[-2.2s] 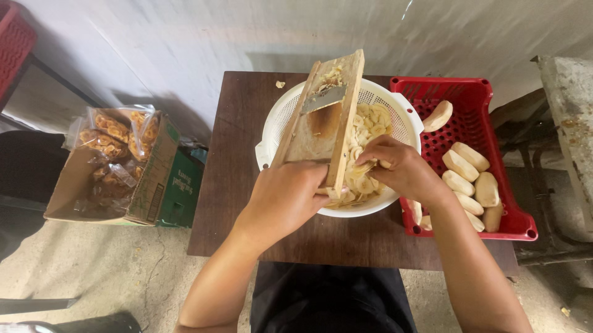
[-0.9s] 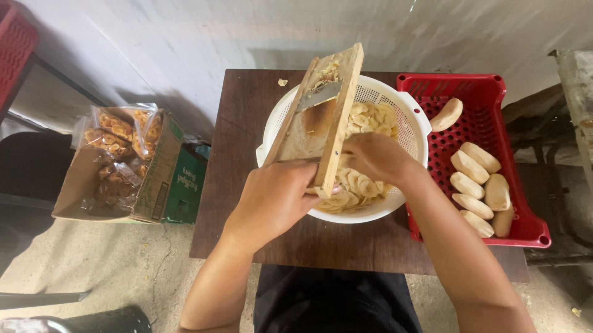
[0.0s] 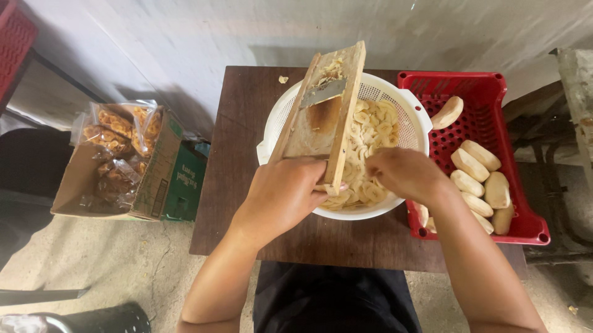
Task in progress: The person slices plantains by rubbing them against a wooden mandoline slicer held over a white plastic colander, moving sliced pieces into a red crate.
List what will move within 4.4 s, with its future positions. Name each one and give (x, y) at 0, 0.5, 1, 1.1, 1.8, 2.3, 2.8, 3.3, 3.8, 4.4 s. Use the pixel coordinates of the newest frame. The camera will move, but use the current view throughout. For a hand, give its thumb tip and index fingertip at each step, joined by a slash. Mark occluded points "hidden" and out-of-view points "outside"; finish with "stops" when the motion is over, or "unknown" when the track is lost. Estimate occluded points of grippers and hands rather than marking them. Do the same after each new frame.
wooden mandoline slicer: (321, 116) (327, 129) (332, 137) (333, 138) (332, 137) (312, 122) (312, 123) (311, 125) (331, 136) (330, 141)
left hand: (343, 191)/(335, 175) (343, 213)/(335, 204) (348, 226)/(339, 216) (351, 227)/(339, 216) (350, 219)/(345, 216) (326, 207)/(318, 197) (328, 208)/(321, 196) (331, 212)/(320, 200) (360, 230)/(345, 213) (367, 231)/(348, 216)
right hand: (378, 175)/(372, 175) (380, 162)/(383, 158) (407, 136)/(420, 116) (411, 138)/(415, 115) (378, 150)/(365, 136) (388, 141)/(371, 133) (368, 113)/(355, 101) (376, 114)/(388, 110) (381, 113)/(394, 102) (345, 150)/(344, 120)

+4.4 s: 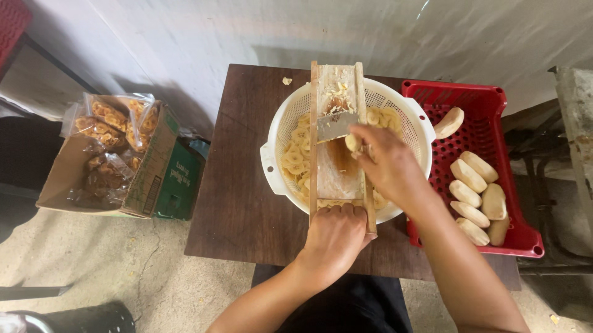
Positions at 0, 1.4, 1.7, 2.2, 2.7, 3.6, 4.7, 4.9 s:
small peeled plantain piece: (353, 142) (338, 129) (334, 132) (341, 159) (335, 119) (338, 126) (337, 116) (335, 122)
left hand: (372, 239)/(354, 223) (354, 222)/(352, 221) stops
right hand: (355, 157)/(355, 126) (339, 135)/(339, 124) (332, 131)/(341, 125) (345, 169)/(342, 156) (341, 122)/(337, 112) (341, 133)/(343, 124) (338, 124)/(337, 117) (342, 127)/(340, 114)

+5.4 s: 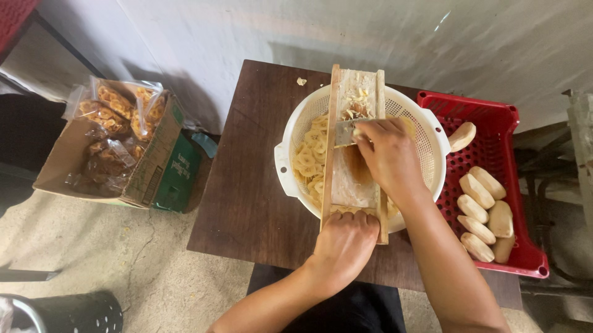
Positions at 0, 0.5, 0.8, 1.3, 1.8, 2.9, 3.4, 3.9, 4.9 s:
small peeled plantain piece: (358, 134) (360, 144) (356, 122) (362, 164) (357, 122) (358, 125) stops
right hand: (358, 138)/(358, 125) (367, 152)/(360, 142) (357, 127)/(357, 118) (364, 167)/(365, 162) (362, 128)/(360, 123) (369, 157)/(365, 144) (372, 152)/(363, 138) (368, 139)/(370, 135) (362, 129)/(366, 117)

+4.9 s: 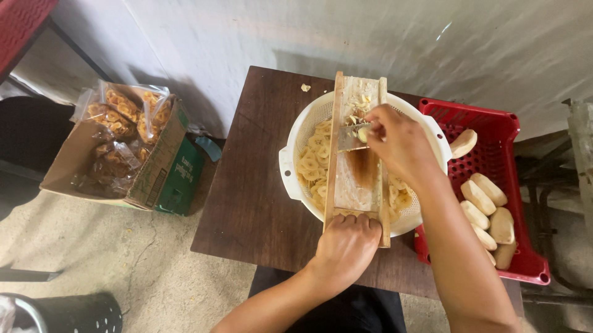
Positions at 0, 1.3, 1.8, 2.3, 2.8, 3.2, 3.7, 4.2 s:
small peeled plantain piece: (363, 134) (362, 156) (369, 126) (376, 140) (362, 152) (358, 145) stops
right hand: (365, 135)/(369, 123) (355, 161)/(352, 155) (368, 135)/(367, 125) (379, 144)/(379, 130) (370, 158)/(360, 146) (361, 150)/(361, 138) (358, 149)/(363, 137) (356, 147)/(367, 138)

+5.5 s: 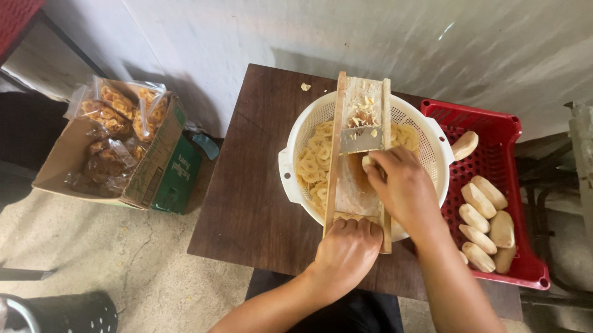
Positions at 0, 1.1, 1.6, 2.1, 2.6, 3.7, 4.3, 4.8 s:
small peeled plantain piece: (368, 162) (361, 149) (362, 147) (362, 144) (367, 160) (358, 146) (363, 146) (363, 145)
right hand: (367, 171)/(372, 161) (359, 150)/(365, 142) (366, 153)/(366, 137) (361, 145)/(368, 136) (369, 162)/(367, 153) (360, 149)/(366, 141) (363, 154)/(367, 141) (368, 147)/(369, 137)

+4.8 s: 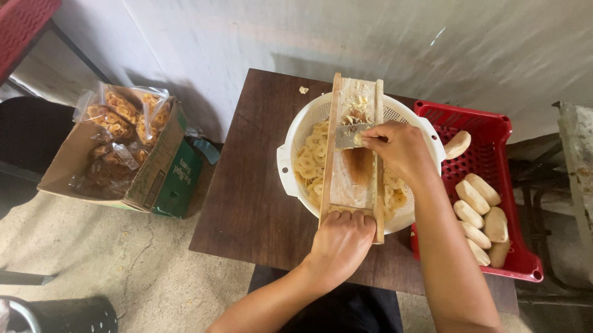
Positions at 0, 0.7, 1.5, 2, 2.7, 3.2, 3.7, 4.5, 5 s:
small peeled plantain piece: (359, 139) (362, 145) (361, 149) (360, 143) (354, 143) (361, 135) (363, 155) stops
right hand: (363, 141)/(364, 132) (365, 149)/(367, 141) (363, 144)/(369, 143) (361, 146)/(366, 136) (353, 142)/(365, 137) (359, 137)/(366, 131) (361, 136)/(366, 129) (382, 165)/(363, 149) (364, 151)/(365, 136)

